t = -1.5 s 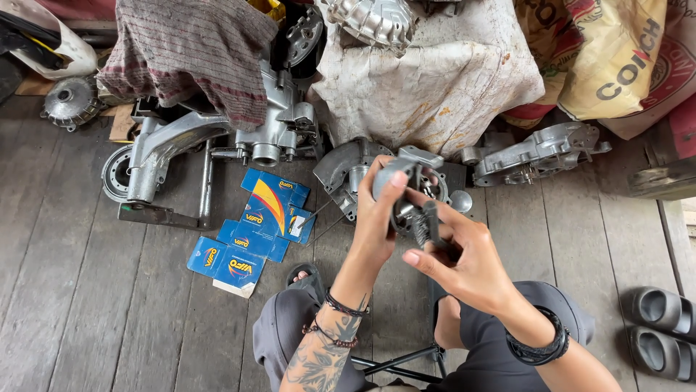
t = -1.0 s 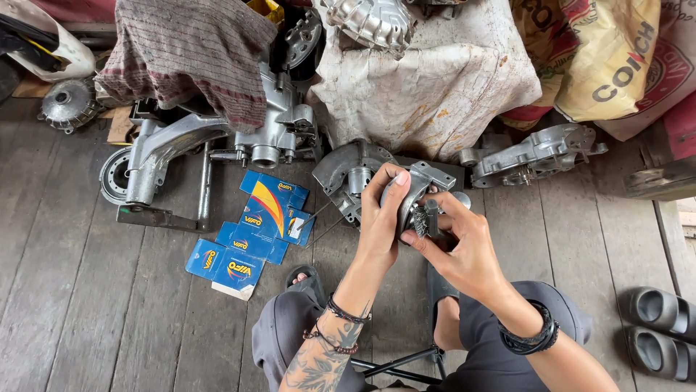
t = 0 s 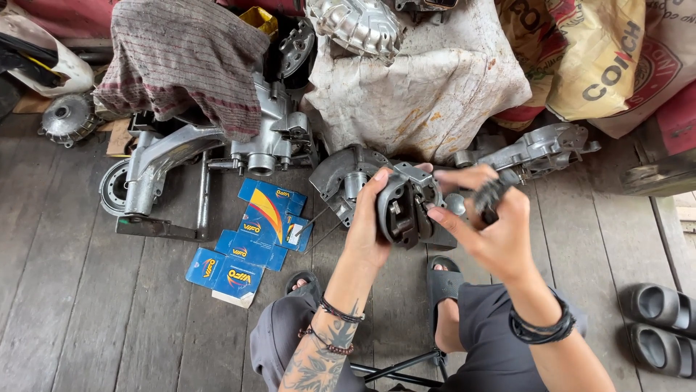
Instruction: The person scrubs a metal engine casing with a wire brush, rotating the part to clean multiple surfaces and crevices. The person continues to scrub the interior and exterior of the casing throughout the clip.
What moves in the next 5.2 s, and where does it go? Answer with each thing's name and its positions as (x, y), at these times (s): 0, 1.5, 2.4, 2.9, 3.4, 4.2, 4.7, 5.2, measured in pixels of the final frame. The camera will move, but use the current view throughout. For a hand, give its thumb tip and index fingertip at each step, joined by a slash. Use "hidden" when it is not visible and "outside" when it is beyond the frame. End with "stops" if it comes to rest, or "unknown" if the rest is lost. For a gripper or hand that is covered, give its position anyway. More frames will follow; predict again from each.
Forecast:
small metal engine casing: (408, 206) (390, 207) (406, 207) (414, 216) (412, 220) (408, 214) (395, 198) (394, 200)
gray-handled wire brush: (492, 198) (467, 201) (457, 251) (472, 264) (470, 247) (477, 211) (464, 193) (464, 201)
left hand: (389, 168)/(401, 175) (364, 178)/(393, 174) (377, 193)/(402, 163) (422, 212)/(424, 196) (389, 199)/(403, 195) (383, 173)/(407, 172) (390, 176)/(384, 167) (377, 207)/(416, 155)
right hand: (431, 206)/(438, 178) (409, 220)/(427, 189) (432, 214)/(434, 211) (434, 241)/(435, 238) (420, 261)/(429, 221) (434, 222)/(416, 192) (424, 206)/(419, 178) (438, 189)/(423, 172)

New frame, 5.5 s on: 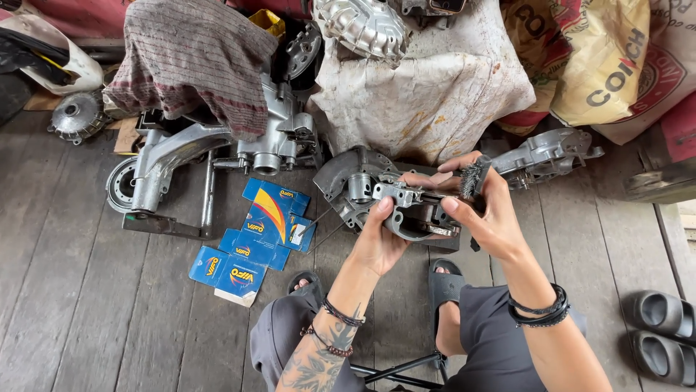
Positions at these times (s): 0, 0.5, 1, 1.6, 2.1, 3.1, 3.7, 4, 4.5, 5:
small metal engine casing: (413, 211) (363, 189) (373, 197) (381, 197) (378, 193) (373, 188) (374, 196) (376, 197) (385, 201) (398, 204)
gray-handled wire brush: (474, 191) (448, 195) (478, 203) (491, 192) (489, 191) (486, 189) (478, 200) (480, 200) (481, 184) (484, 197)
left hand: (385, 201)/(423, 181) (366, 196)/(368, 170) (379, 216)/(371, 176) (380, 216)/(378, 180) (371, 205)/(376, 178) (369, 190)/(378, 173) (371, 191)/(377, 175) (368, 191)/(376, 174) (384, 191)/(394, 182) (394, 180)/(382, 201)
right hand: (445, 199)/(444, 170) (441, 212)/(448, 197) (423, 208)/(420, 202) (430, 198)/(426, 193) (419, 199)/(421, 195) (421, 201)/(421, 196) (416, 202)/(417, 197) (418, 202)/(420, 199) (421, 209)/(424, 204) (422, 220)/(423, 220)

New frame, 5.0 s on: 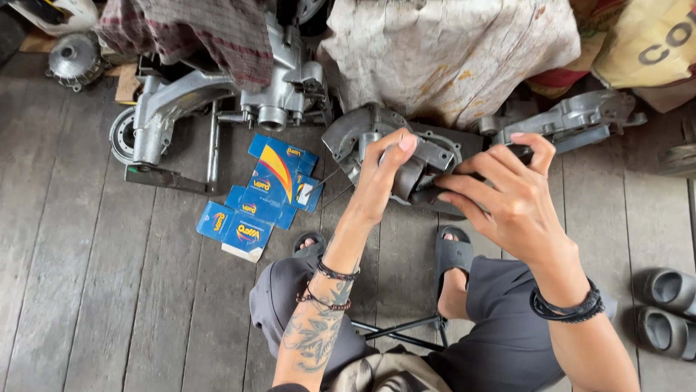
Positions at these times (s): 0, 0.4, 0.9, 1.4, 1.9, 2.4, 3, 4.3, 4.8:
small metal engine casing: (415, 167) (416, 172) (412, 167) (396, 172) (380, 219) stops
gray-handled wire brush: (517, 162) (502, 168) (494, 172) (497, 184) (485, 206) (483, 198) (488, 194) (487, 209) (497, 208)
left hand: (414, 138)/(398, 162) (409, 145)/(433, 160) (389, 146)/(392, 139) (384, 164)/(396, 170) (374, 211)/(377, 203) (378, 209)/(377, 212) (377, 204)/(382, 202) (376, 203)/(386, 201) (378, 204)/(389, 202)
right hand: (441, 185)/(442, 185) (433, 192)/(438, 190) (439, 182)/(451, 182) (439, 187)/(453, 187) (426, 221)/(433, 218) (422, 218)/(429, 217) (427, 216)/(433, 210) (428, 228)/(439, 222) (438, 217)/(444, 216)

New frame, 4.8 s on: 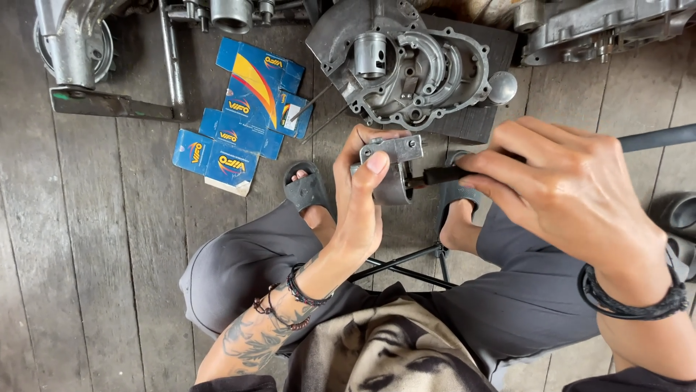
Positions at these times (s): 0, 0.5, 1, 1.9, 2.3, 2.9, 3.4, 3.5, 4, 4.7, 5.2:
small metal engine casing: (389, 168) (388, 163) (390, 164) (416, 175) (415, 177) (413, 176) (426, 177) (425, 178) (429, 175) stops
gray-handled wire brush: (560, 155) (559, 148) (549, 152) (547, 141) (540, 151) (542, 157) (531, 156) (545, 156) (529, 156) (549, 155) (546, 153)
left hand: (384, 154)/(399, 145) (384, 151)/(396, 148) (385, 155)/(385, 147) (410, 148)/(427, 154) (417, 143)/(420, 164) (415, 142)/(426, 164) (427, 149)/(437, 162) (426, 149)/(435, 169) (431, 146)/(433, 169) (427, 149)/(422, 136) (426, 152)/(422, 133)
right hand: (468, 166)/(476, 164) (457, 177)/(471, 168) (458, 176)/(477, 173) (470, 198)/(461, 181) (464, 205)/(456, 191) (475, 209)/(460, 197) (456, 211)/(451, 195) (469, 213)/(460, 196) (462, 210)/(456, 192) (475, 210)/(464, 191) (473, 208)/(468, 190)

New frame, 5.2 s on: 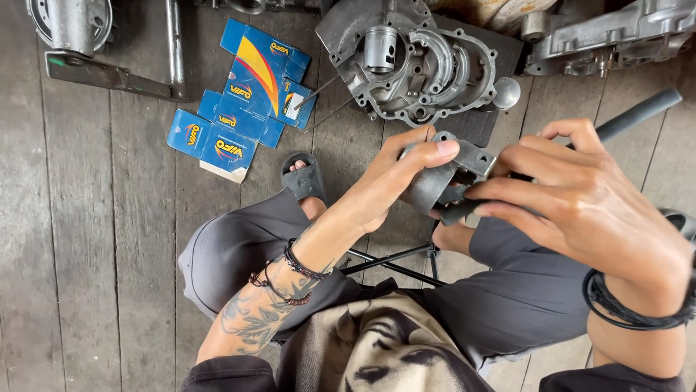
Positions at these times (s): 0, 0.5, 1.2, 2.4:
small metal engine casing: (447, 173) (428, 178) (426, 172) (421, 125)
gray-handled wire brush: (560, 157) (589, 160) (557, 210) (573, 135)
left hand: (446, 148)/(434, 132) (431, 164)/(435, 154) (423, 176)/(426, 139) (364, 101)/(422, 92)
right hand: (484, 207)/(480, 189) (552, 169)/(557, 146) (471, 194)/(491, 192) (494, 159)/(494, 144)

